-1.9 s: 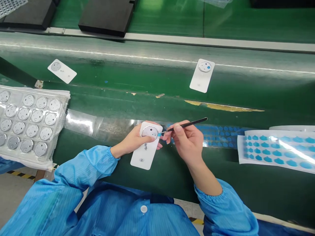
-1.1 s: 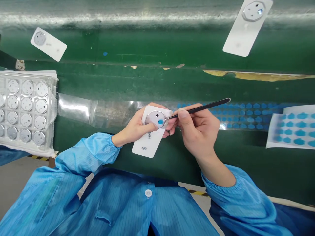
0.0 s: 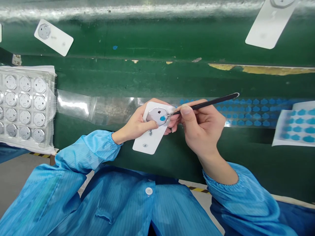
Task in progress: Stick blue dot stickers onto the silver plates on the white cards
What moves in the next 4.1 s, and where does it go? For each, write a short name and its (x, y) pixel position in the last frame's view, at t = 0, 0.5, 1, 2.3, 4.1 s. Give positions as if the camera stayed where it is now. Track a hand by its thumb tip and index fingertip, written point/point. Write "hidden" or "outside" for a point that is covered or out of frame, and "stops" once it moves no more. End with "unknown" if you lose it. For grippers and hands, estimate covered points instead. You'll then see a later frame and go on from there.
black tweezers: (203, 105) (204, 105) (204, 105) (184, 108) (205, 89)
white card with silver plate: (154, 128) (154, 128) (154, 128) (161, 128) outside
blue dot sticker: (162, 119) (162, 118) (162, 119) (168, 114) outside
right hand: (182, 108)/(177, 110) (182, 108)/(178, 111) (182, 108)/(177, 111) (168, 115)/(170, 117) (197, 89)/(186, 98)

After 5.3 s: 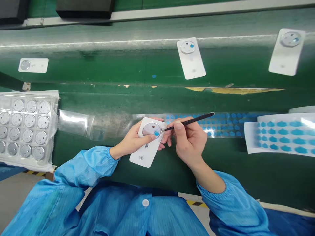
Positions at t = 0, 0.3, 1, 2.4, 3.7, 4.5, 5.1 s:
black tweezers: (188, 122) (189, 121) (188, 121) (188, 122) (185, 125) (174, 126) (174, 126)
white card with silver plate: (148, 142) (149, 141) (149, 142) (150, 142) (149, 141) (155, 144) (155, 144)
left hand: (159, 136)/(162, 122) (159, 136)/(163, 122) (160, 138)/(163, 123) (160, 138)/(163, 123) (155, 133)/(153, 116) (159, 144)/(158, 120) (159, 142)/(159, 120)
right hand: (177, 123)/(172, 127) (176, 121)/(171, 126) (174, 123)/(170, 126) (175, 123)/(169, 125) (172, 127)/(170, 119) (159, 132)/(162, 132) (160, 131)/(162, 132)

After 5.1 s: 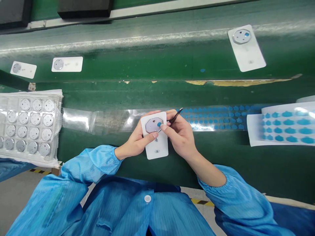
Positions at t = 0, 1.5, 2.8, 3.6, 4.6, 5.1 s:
black tweezers: (174, 118) (189, 105) (188, 105) (187, 115) stops
white card with silver plate: (155, 136) (147, 52) stops
white card with silver plate: (67, 64) (80, 67) (144, 131) (147, 135) (150, 133) (150, 133)
blue dot sticker: (159, 124) (149, 40) stops
blue dot sticker: hidden hidden (165, 120) (159, 127) (156, 124) (156, 125)
left hand: (159, 134)/(159, 113) (74, 56)/(60, 52) (156, 123)/(154, 112) (160, 133)/(160, 118) (158, 129)/(156, 116) (157, 129)/(155, 118)
right hand: (160, 123)/(162, 125) (176, 106)/(172, 108) (180, 105)/(176, 113) (173, 117)/(171, 120) stops

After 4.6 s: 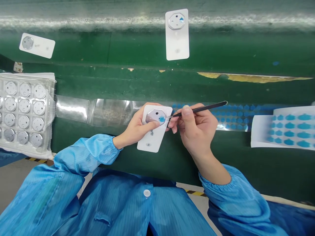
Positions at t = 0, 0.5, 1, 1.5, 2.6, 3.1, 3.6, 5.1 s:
black tweezers: (198, 110) (198, 111) (197, 111) (199, 112) (191, 113) (185, 116) (181, 114) (171, 121)
white card with silver plate: (155, 128) (154, 128) (155, 128) (155, 128) (157, 129) (162, 129) (161, 132) (151, 128)
left hand: (164, 124)/(161, 110) (163, 125)/(161, 112) (163, 125)/(162, 113) (164, 124)/(162, 113) (164, 123)/(162, 107) (167, 129)/(166, 108) (165, 124)/(165, 106) (161, 116)/(153, 108)
right hand: (184, 108)/(179, 115) (184, 110)/(179, 115) (183, 109)/(180, 115) (184, 110)/(180, 116) (174, 116)/(175, 109) (166, 119)/(170, 121) (165, 119)/(167, 116) (165, 123)/(162, 117)

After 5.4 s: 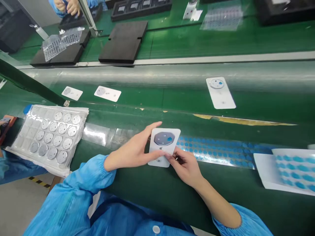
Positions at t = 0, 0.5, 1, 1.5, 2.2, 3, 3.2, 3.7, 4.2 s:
black tweezers: (177, 158) (182, 93) (198, 135) (190, 143) (194, 146) stops
white card with silver plate: (163, 147) (212, 96) stops
white card with silver plate: (108, 94) (109, 93) (113, 89) (150, 141) (159, 160) (160, 159) stops
blue dot sticker: (169, 139) (222, 88) stops
left hand: (167, 153)/(166, 125) (111, 95)/(92, 87) (116, 85)/(105, 79) (150, 134)/(156, 125) (170, 157)/(175, 142) (170, 158)/(178, 145) stops
right hand: (166, 154)/(172, 163) (171, 92)/(177, 100) (190, 135)/(184, 137) (182, 142)/(180, 146) (183, 144)/(181, 147) (183, 146)/(182, 149) stops

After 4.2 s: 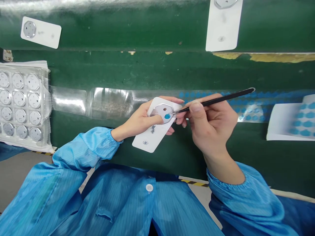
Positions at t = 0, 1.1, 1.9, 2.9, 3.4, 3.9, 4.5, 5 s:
black tweezers: (213, 102) (218, 99) (208, 106) (253, 76) (214, 75) (214, 75) (231, 78) (213, 102)
white card with silver plate: (157, 125) (161, 126) (167, 115) hidden hidden hidden hidden hidden
white card with silver plate: (41, 32) (41, 32) (41, 32) (65, 40) (63, 40) (59, 41) (145, 109) (155, 127)
blue dot sticker: hidden hidden hidden hidden hidden (183, 92) (184, 98) (165, 112)
left hand: (171, 122)/(182, 104) (172, 118)/(176, 97) (173, 95)/(165, 94) (73, 17)/(38, 19) unknown
right hand: (192, 103)/(189, 108) (193, 104)/(192, 99) (189, 115)/(192, 100) (240, 80)/(210, 83) (202, 75)/(189, 84) (203, 74)/(191, 84) (218, 76)/(201, 88) (194, 99)/(187, 109)

